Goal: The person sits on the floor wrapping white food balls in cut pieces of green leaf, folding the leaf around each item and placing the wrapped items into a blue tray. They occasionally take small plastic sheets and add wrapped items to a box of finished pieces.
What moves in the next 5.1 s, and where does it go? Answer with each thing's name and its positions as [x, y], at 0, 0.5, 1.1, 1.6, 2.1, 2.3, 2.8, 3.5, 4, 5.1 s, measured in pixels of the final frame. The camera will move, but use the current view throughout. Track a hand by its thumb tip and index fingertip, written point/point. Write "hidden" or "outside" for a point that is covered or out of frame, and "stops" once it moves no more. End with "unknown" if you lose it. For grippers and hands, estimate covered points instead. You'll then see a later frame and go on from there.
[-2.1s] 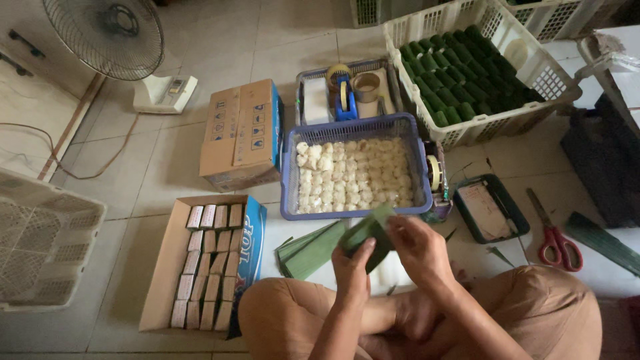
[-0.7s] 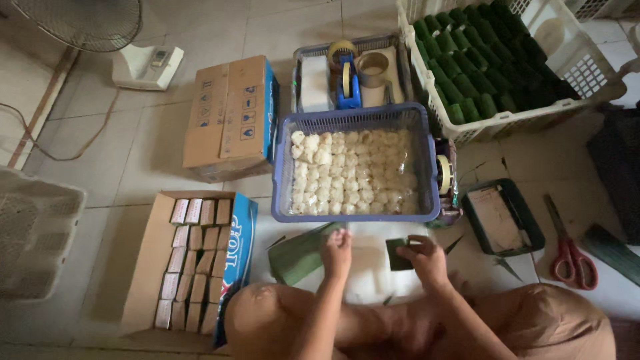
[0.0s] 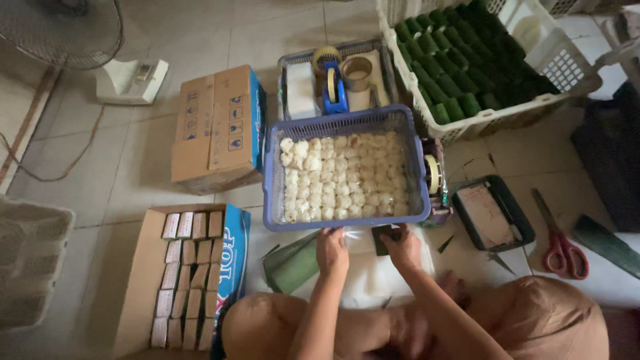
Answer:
green leaf wrapper: [385, 239] [369, 256] [369, 261] [359, 275] [376, 269] [371, 272] [353, 285] [344, 283] [345, 287] [387, 265]
clear plastic sheet: [365, 245] [356, 268] [379, 257] hidden hidden hidden hidden hidden hidden hidden
pink paper label: hidden hidden hidden hidden hidden hidden [493, 223] [362, 262] [339, 275] hidden
left hand: [343, 229]/[343, 224] [330, 260]/[334, 257] [372, 258]/[366, 243] [363, 268]/[360, 255] [383, 264]/[371, 242] [377, 266]/[365, 246] [356, 278]/[348, 260] [346, 278]/[331, 252] [348, 272]/[334, 256] [381, 260]/[377, 255]
right hand: [379, 231]/[390, 217] [377, 248]/[383, 243] [384, 263]/[382, 252] [476, 221]/[483, 226] [502, 223]/[500, 221] [499, 221]/[496, 212] [501, 214]/[501, 208] [371, 265]/[371, 255] [362, 286]/[359, 268] [437, 207]/[436, 204]

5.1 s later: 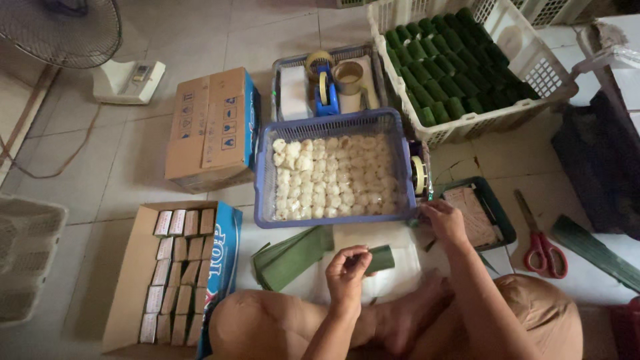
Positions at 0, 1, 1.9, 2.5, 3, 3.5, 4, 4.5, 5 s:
green leaf wrapper: [373, 260] [360, 255] [195, 248] hidden hidden hidden hidden hidden hidden
pink paper label: hidden [362, 250] [195, 245] hidden hidden hidden hidden hidden hidden
clear plastic sheet: hidden hidden hidden hidden [363, 274] [377, 268] [353, 266] [350, 254] [356, 259]
left hand: [367, 255]/[363, 251] [358, 271]/[351, 263] [201, 250]/[184, 252] [210, 231]/[189, 235] [349, 268]/[327, 262] [372, 269]/[362, 261] [356, 280]/[353, 255] [346, 262]/[340, 251] [344, 288]/[343, 280]
right hand: [423, 206]/[422, 204] [376, 263]/[382, 240] [321, 261]/[320, 235] [360, 267]/[359, 250] [387, 279]/[399, 274] [378, 266]/[387, 240] [371, 268]/[368, 268] [367, 243]/[369, 238] [374, 238]/[375, 242]

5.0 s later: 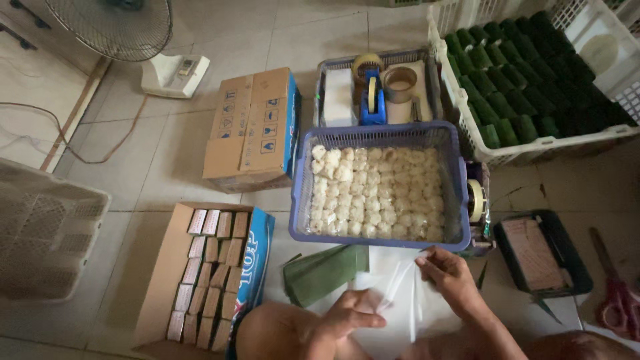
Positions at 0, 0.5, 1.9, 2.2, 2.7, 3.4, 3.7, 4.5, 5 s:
green leaf wrapper: hidden hidden [321, 278] [321, 278] [321, 278] [321, 278] [321, 278] [323, 277] [305, 288]
clear plastic sheet: [395, 285] [286, 155] [387, 284] [386, 286] [390, 289] [384, 289] [386, 288] [418, 289] [424, 280]
white food ball: hidden hidden [377, 287] [378, 293] [383, 298] [390, 289] [398, 291] [427, 293] [430, 281]
left hand: [380, 316]/[379, 306] [304, 169]/[302, 154] [366, 287]/[378, 258] [378, 297]/[378, 269] [393, 309]/[396, 280] [377, 282]/[369, 270] [308, 286]/[293, 269] [305, 264]/[300, 258] [304, 268]/[303, 253]
right hand: [417, 264]/[417, 268] [408, 268]/[403, 267] [389, 307]/[390, 288] [387, 310]/[390, 289] [390, 322]/[398, 293] [403, 289]/[400, 278] [400, 296]/[400, 281] [429, 299]/[426, 287] [423, 291]/[425, 275]

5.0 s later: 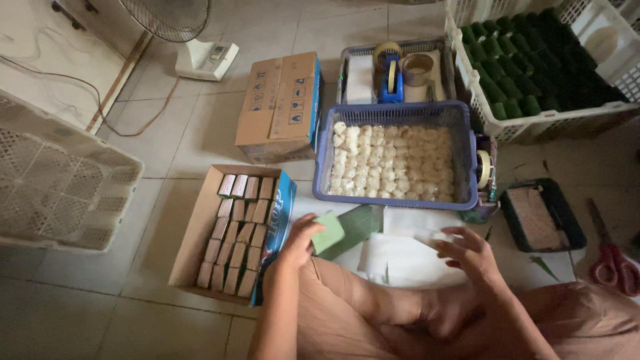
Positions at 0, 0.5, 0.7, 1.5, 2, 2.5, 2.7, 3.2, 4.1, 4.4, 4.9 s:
green leaf wrapper: [330, 232] [388, 251] [413, 243] [396, 231] [385, 230] [413, 234] [410, 240] [411, 258] [424, 228] [401, 232] [404, 235]
clear plastic sheet: [434, 239] [394, 244] hidden hidden hidden hidden hidden hidden hidden hidden hidden
white food ball: [440, 239] [399, 242] hidden hidden hidden hidden hidden hidden hidden hidden hidden
clear plastic sheet: hidden hidden hidden hidden hidden hidden hidden hidden [387, 230] [387, 235] [420, 228]
left hand: [326, 224]/[325, 213] [364, 225]/[400, 223] [388, 229]/[400, 218] [391, 236]/[381, 218] [379, 237]/[367, 220] [410, 240]/[401, 226] [403, 253]/[405, 230] [407, 254]/[401, 250] [372, 217]/[370, 219] [372, 230]/[374, 231] [406, 237]/[401, 222]
right hand: [433, 247]/[435, 236] [404, 249]/[406, 237] [413, 249]/[410, 238] [420, 242]/[415, 246] [462, 260]/[466, 261] [436, 264]/[435, 238] [412, 264]/[419, 236] [413, 267]/[420, 253] [418, 227]/[425, 218] [411, 233]/[415, 229] [419, 238]/[413, 233]

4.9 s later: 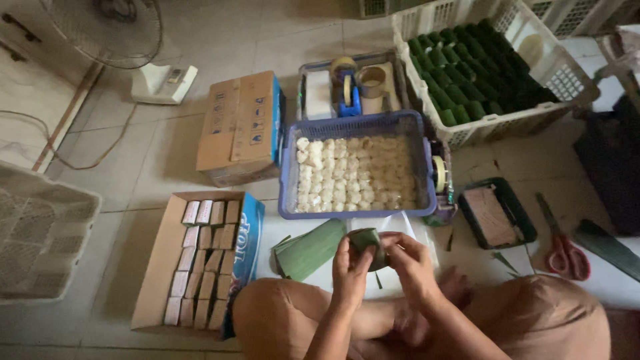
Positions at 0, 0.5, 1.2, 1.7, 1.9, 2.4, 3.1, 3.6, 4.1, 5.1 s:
green leaf wrapper: [367, 248] [363, 270] [377, 263] [379, 266] [376, 266] [363, 263] [352, 264] [363, 256] [390, 259] [376, 248]
pink paper label: hidden hidden hidden hidden hidden [389, 291] [344, 256] [361, 252] hidden hidden
left hand: [372, 248]/[366, 234] [371, 265]/[365, 250] [383, 257]/[377, 243] [384, 259]/[376, 245] [383, 260]/[375, 244] [369, 258]/[356, 240] [357, 255]/[341, 238] [366, 258]/[362, 243] [383, 255]/[380, 248] [372, 262]/[367, 256]
right hand: [384, 248]/[379, 243] [464, 224]/[463, 221] [493, 215]/[493, 207] [484, 216]/[489, 213] [486, 216]/[491, 209] [412, 266]/[405, 259] [371, 261]/[367, 249] [383, 268]/[375, 249] [443, 205]/[442, 205] [384, 255]/[387, 234]

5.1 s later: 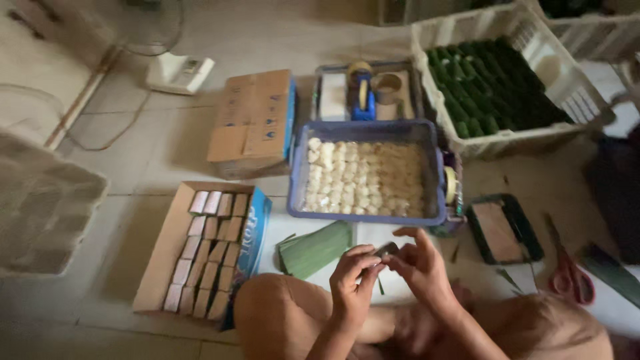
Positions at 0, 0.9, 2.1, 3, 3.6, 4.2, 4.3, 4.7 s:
green leaf wrapper: [383, 253] [220, 225] hidden hidden hidden hidden hidden hidden
clear plastic sheet: hidden hidden [387, 276] [361, 270] [305, 149] [317, 112] [324, 139] [322, 148]
left hand: [378, 267]/[374, 260] [231, 227]/[216, 227] [362, 269]/[346, 259] [346, 250]/[350, 250] [314, 150]/[312, 150] [314, 135]/[318, 106] [325, 157]/[328, 137] [324, 158]/[326, 155]
right hand: [390, 261]/[394, 241] [352, 259]/[353, 230] [384, 287]/[395, 274] [373, 278]/[373, 278] [367, 274]/[366, 271] [366, 276]/[364, 273] stops

